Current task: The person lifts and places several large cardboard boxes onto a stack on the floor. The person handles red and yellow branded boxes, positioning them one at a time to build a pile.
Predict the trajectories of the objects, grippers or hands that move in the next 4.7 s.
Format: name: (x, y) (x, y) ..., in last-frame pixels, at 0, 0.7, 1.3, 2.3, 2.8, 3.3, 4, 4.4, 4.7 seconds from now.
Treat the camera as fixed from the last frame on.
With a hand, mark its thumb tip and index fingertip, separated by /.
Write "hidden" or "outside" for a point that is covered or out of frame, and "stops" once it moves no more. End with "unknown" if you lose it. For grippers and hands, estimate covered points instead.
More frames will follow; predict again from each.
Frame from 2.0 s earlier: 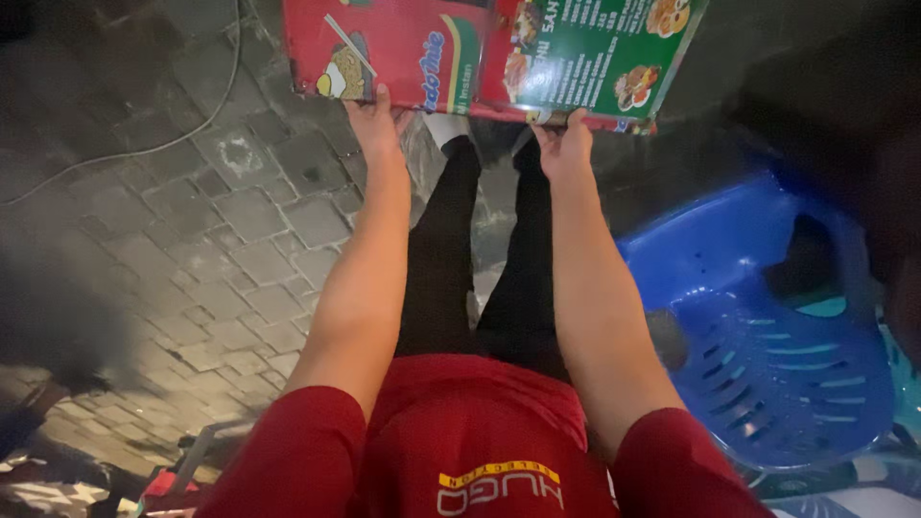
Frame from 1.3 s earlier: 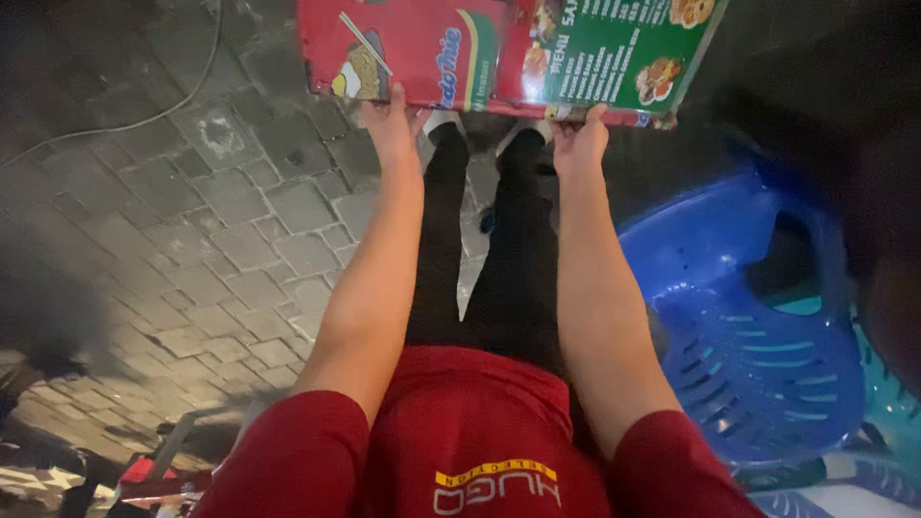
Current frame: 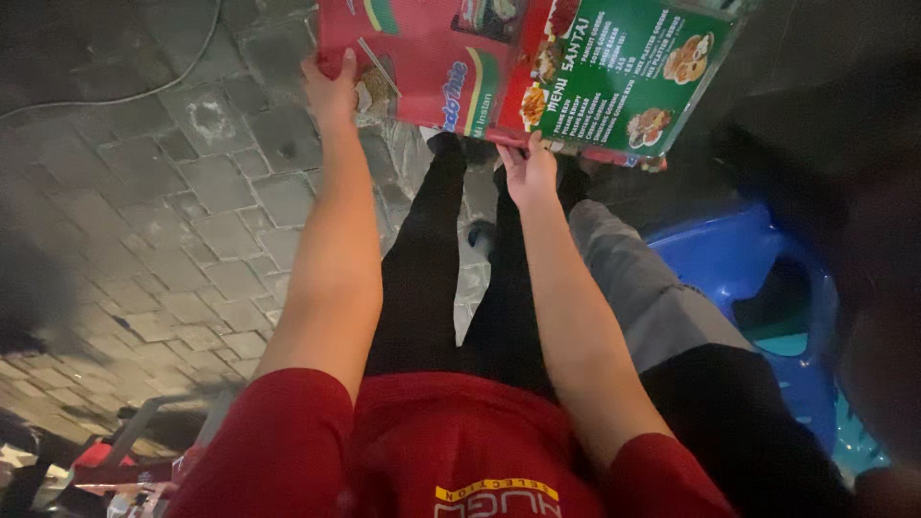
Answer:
red Indomie box with green menu: (515, 69) (525, 68) (528, 65) (559, 70) (554, 90) (550, 82) (525, 97) (529, 97) (507, 82)
left hand: (357, 20)/(306, 18) (347, 47)/(320, 38) (357, 64)/(304, 85) (416, 108)/(397, 103) (429, 118)/(403, 115) (431, 102)/(408, 109) (418, 94)/(399, 83) (413, 98)/(381, 84) (388, 91)/(353, 76)
right hand: (541, 94)/(526, 92) (551, 94)/(541, 89) (546, 88)/(529, 95) (627, 114)/(625, 109) (614, 114)/(592, 110) (622, 103)/(612, 94) (627, 100)/(626, 95) (628, 122)/(635, 115) (607, 130)/(616, 125)

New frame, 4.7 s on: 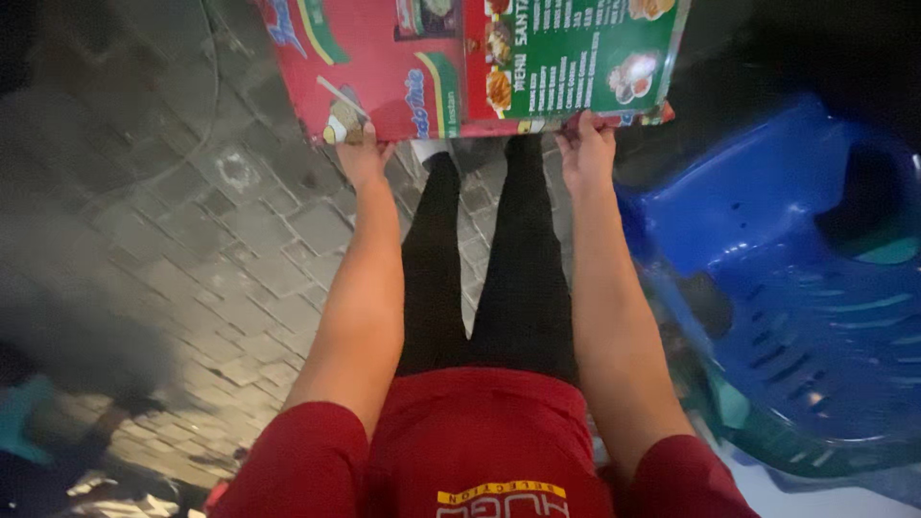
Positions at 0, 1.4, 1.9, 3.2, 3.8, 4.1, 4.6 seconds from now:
red Indomie box with green menu: (475, 63) outside outside outside outside outside outside
left hand: (369, 106)/(337, 102) (478, 35)/(436, 40) outside/(484, 2) outside outside outside outside
right hand: (585, 80)/(595, 73) outside outside outside outside outside outside

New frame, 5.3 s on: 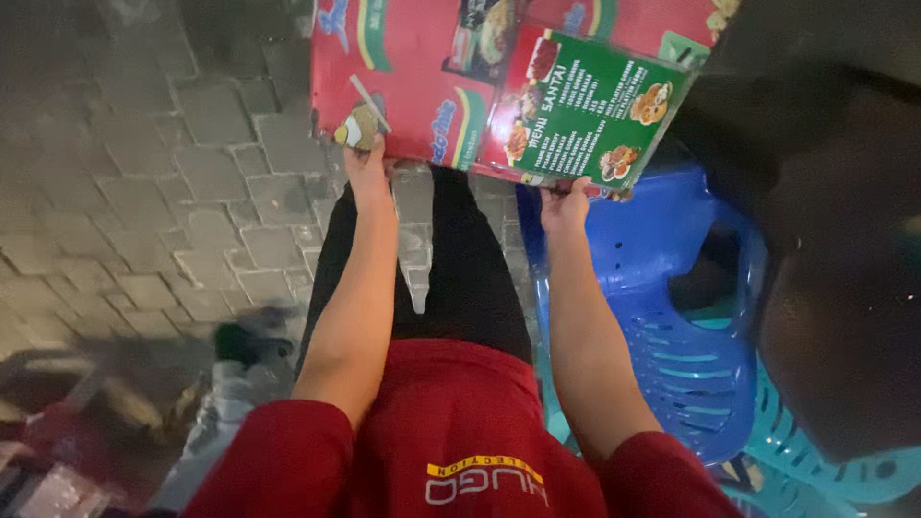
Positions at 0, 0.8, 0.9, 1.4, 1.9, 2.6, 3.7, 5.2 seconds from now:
red Indomie box with green menu: (507, 83) (459, 129) (441, 138) (356, 147) (352, 140) (365, 142) (401, 179) (267, 194)
left hand: (380, 115)/(357, 102) (343, 127)/(327, 114) (323, 124)/(310, 113) (235, 111)/(221, 98) (246, 112)/(222, 91) (254, 148)/(221, 121) (308, 182)/(273, 165) (162, 159)/(109, 129)
right hand: (604, 149)/(575, 135) (558, 184)/(535, 180) (538, 193)/(521, 187) (441, 207)/(438, 194) (445, 199)/(432, 184) (457, 193)/(435, 178) (492, 219)/(472, 214) (342, 247)/(350, 240)

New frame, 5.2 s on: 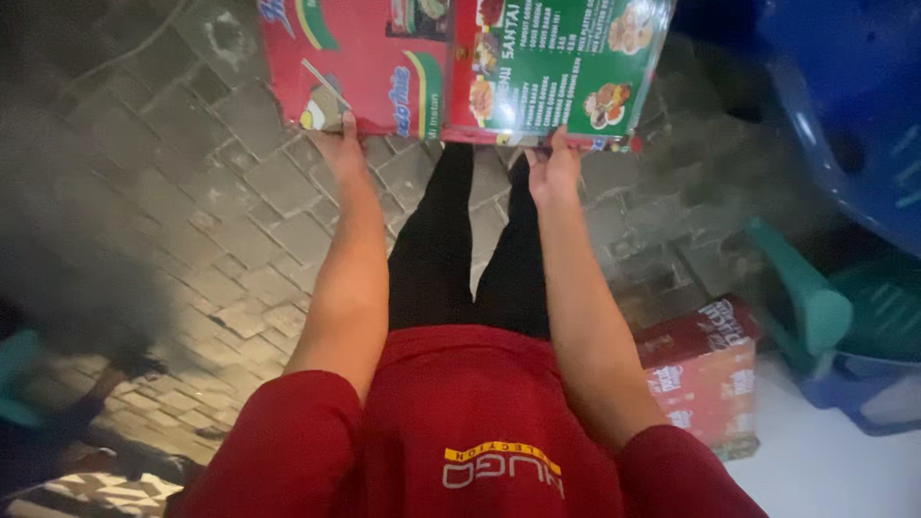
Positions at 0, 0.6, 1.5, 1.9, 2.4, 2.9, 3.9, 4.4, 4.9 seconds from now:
red Indomie box with green menu: (460, 69) (462, 65) (460, 81) (471, 71) (496, 66) (497, 73) (539, 59) (564, 75) (554, 93)
left hand: (347, 80)/(291, 72) (348, 84)/(306, 70) (349, 84)/(309, 74) (358, 92)/(311, 80) (379, 100)/(339, 85) (386, 116)/(361, 105) (451, 130)/(420, 121) (474, 142)/(439, 136) (454, 144)/(428, 140)
right hand: (566, 94)/(567, 88) (568, 87)/(549, 79) (578, 79)/(560, 74) (594, 86)/(576, 91) (603, 103)/(588, 96) (594, 115)/(593, 113) (633, 87)/(624, 82) (655, 82)/(637, 77) (655, 97)/(642, 95)

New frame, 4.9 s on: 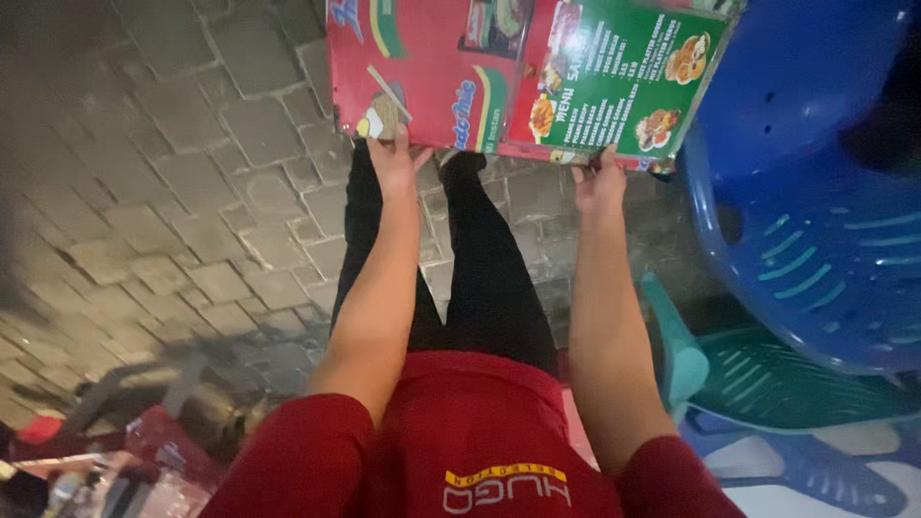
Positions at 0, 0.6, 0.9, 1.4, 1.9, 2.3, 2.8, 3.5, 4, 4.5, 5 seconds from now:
red Indomie box with green menu: (521, 78) (445, 91) (407, 81) (396, 99) (399, 108) (450, 164) (462, 178) (437, 186) (370, 184) (341, 179) (353, 191)
left hand: (401, 104)/(373, 93) (308, 106)/(292, 95) (269, 98)/(250, 81) (258, 96)/(236, 84) (278, 123)/(256, 102) (350, 187)/(331, 169) (367, 196)/(353, 187) (333, 187)/(305, 175) (253, 171)/(239, 156) (233, 170)/(227, 154) (251, 202)/(238, 185)
right hand: (619, 112)/(607, 108) (529, 163)/(528, 154) (483, 175)/(482, 166) (472, 176)/(464, 164) (503, 183)/(487, 168) (549, 201)/(530, 190) (564, 207)/(549, 195) (505, 228)/(514, 219) (429, 245)/(441, 236) (405, 242)/(413, 232) (433, 246)/(427, 237)

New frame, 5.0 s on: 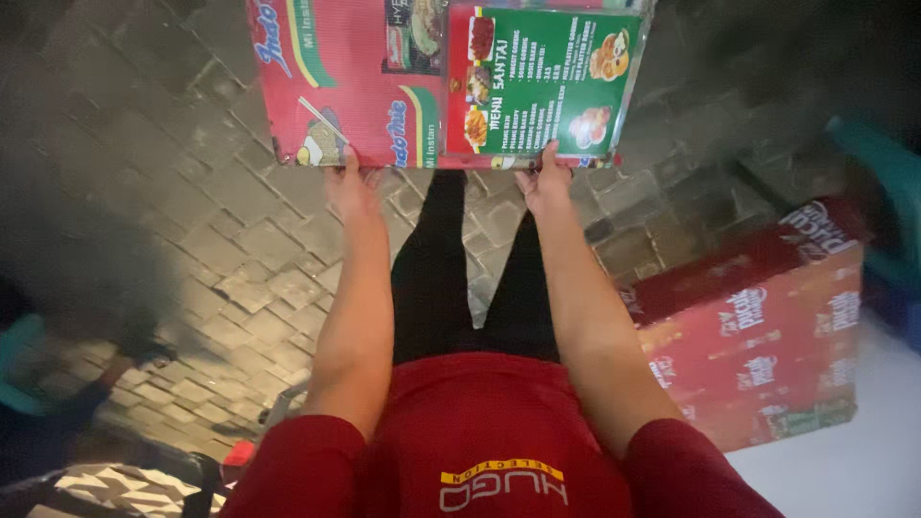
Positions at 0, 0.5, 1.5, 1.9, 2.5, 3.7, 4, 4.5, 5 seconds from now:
red Indomie box with green menu: (446, 81) (529, 120) (582, 154) (522, 178) (488, 192) (650, 201) (642, 208) (610, 237) (592, 256)
left hand: (347, 133)/(331, 127) (444, 177)/(432, 172) (486, 187)/(474, 184) (425, 198)/(410, 194) (405, 215)/(383, 211) (598, 265)/(583, 259) (601, 266)/(590, 258) (624, 264)/(622, 254) (647, 283)/(639, 272)
right hand: (556, 111)/(544, 110) (649, 115)/(631, 116) (666, 148)/(670, 137) (605, 188)/(605, 177) (577, 203)/(563, 196) (796, 187)/(778, 181) (790, 200)/(773, 192) (695, 256)/(705, 240) unknown

